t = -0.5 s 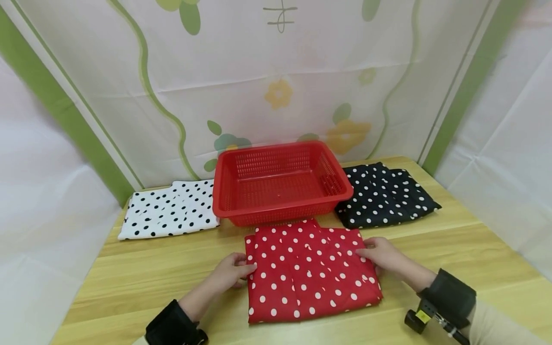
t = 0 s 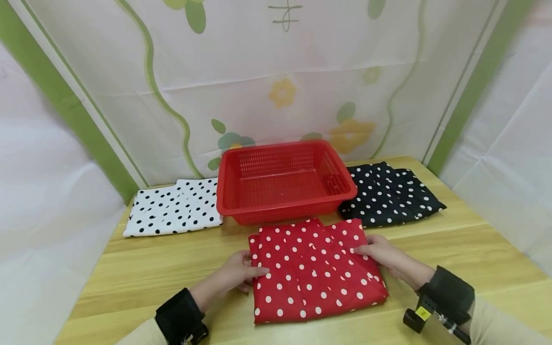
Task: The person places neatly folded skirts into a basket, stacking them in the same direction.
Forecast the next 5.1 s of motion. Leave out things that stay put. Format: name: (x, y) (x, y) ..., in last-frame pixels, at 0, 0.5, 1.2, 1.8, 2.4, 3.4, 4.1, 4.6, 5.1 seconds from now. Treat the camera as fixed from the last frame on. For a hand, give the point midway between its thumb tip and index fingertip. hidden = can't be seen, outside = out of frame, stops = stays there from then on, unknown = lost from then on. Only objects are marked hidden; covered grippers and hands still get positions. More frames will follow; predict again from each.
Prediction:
red polka dot skirt: (315, 271) (314, 271) (318, 272) (315, 274) (315, 254) (310, 229) (305, 214) (299, 204) (299, 205)
left hand: (261, 266) (261, 263) (257, 262) (249, 261) (247, 243) (247, 221) (242, 205) (240, 198) (239, 196)
right hand: (357, 249) (364, 244) (369, 241) (374, 238) (376, 222) (366, 204) (359, 192) (350, 180) (351, 178)

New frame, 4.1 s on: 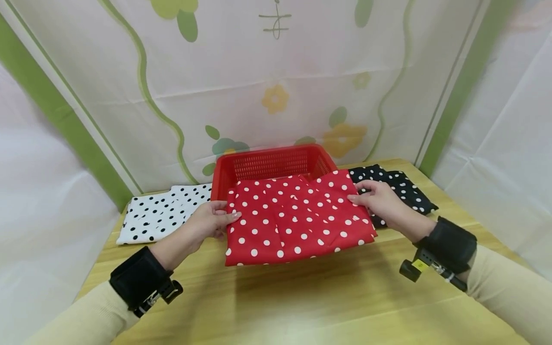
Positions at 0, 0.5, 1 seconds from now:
red polka dot skirt: (298, 218) (292, 207) (292, 207)
right hand: (351, 194) (343, 183) (344, 180)

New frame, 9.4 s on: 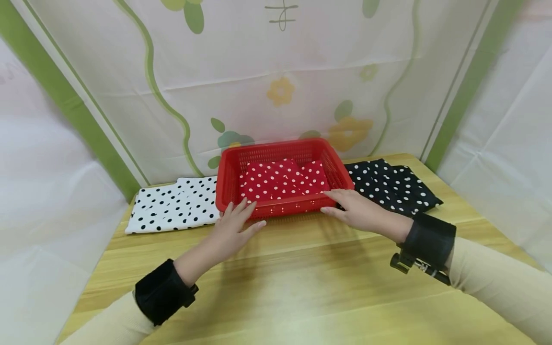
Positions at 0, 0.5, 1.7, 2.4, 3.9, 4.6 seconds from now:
white polka dot skirt: (174, 205) (174, 205) (174, 205) (174, 205) (173, 219) (175, 227)
left hand: (260, 215) (255, 241) (214, 236) (196, 219) (192, 236) (194, 243)
right hand: (323, 203) (326, 220) (328, 232) (329, 237) (326, 244) (326, 247)

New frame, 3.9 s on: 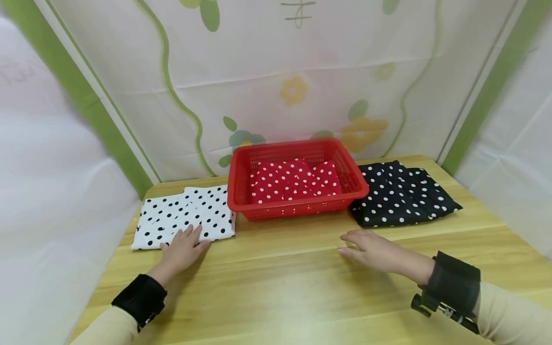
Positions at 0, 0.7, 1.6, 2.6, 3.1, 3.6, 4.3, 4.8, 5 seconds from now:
white polka dot skirt: (185, 218) (187, 226) (186, 238) (185, 245) (187, 257) (189, 266) (204, 269) (221, 270) (229, 269)
left hand: (203, 235) (205, 242) (206, 241) (206, 243) (208, 257) (212, 267) (226, 270) (243, 269) (251, 269)

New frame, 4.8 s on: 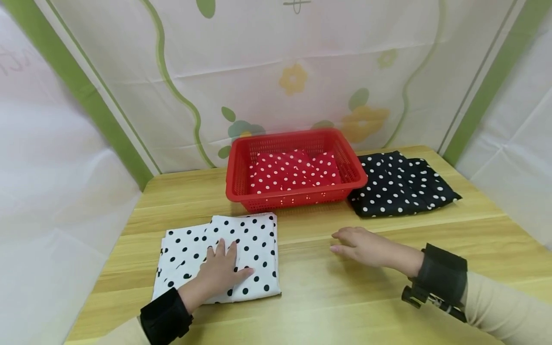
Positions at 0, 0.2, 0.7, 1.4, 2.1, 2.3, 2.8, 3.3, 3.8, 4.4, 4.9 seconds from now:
white polka dot skirt: (220, 260) (228, 258) (249, 256) (271, 255) (287, 252) (293, 251) (297, 253) stops
left hand: (242, 259) (250, 259) (270, 257) (291, 258) (306, 256) (310, 256) (231, 239) (236, 254) (245, 253) (242, 248) (237, 252)
right hand: (331, 245) (330, 244) (330, 244) (329, 245) (337, 245) (340, 247) (352, 230) (349, 231) (347, 232) (352, 228) (357, 231)

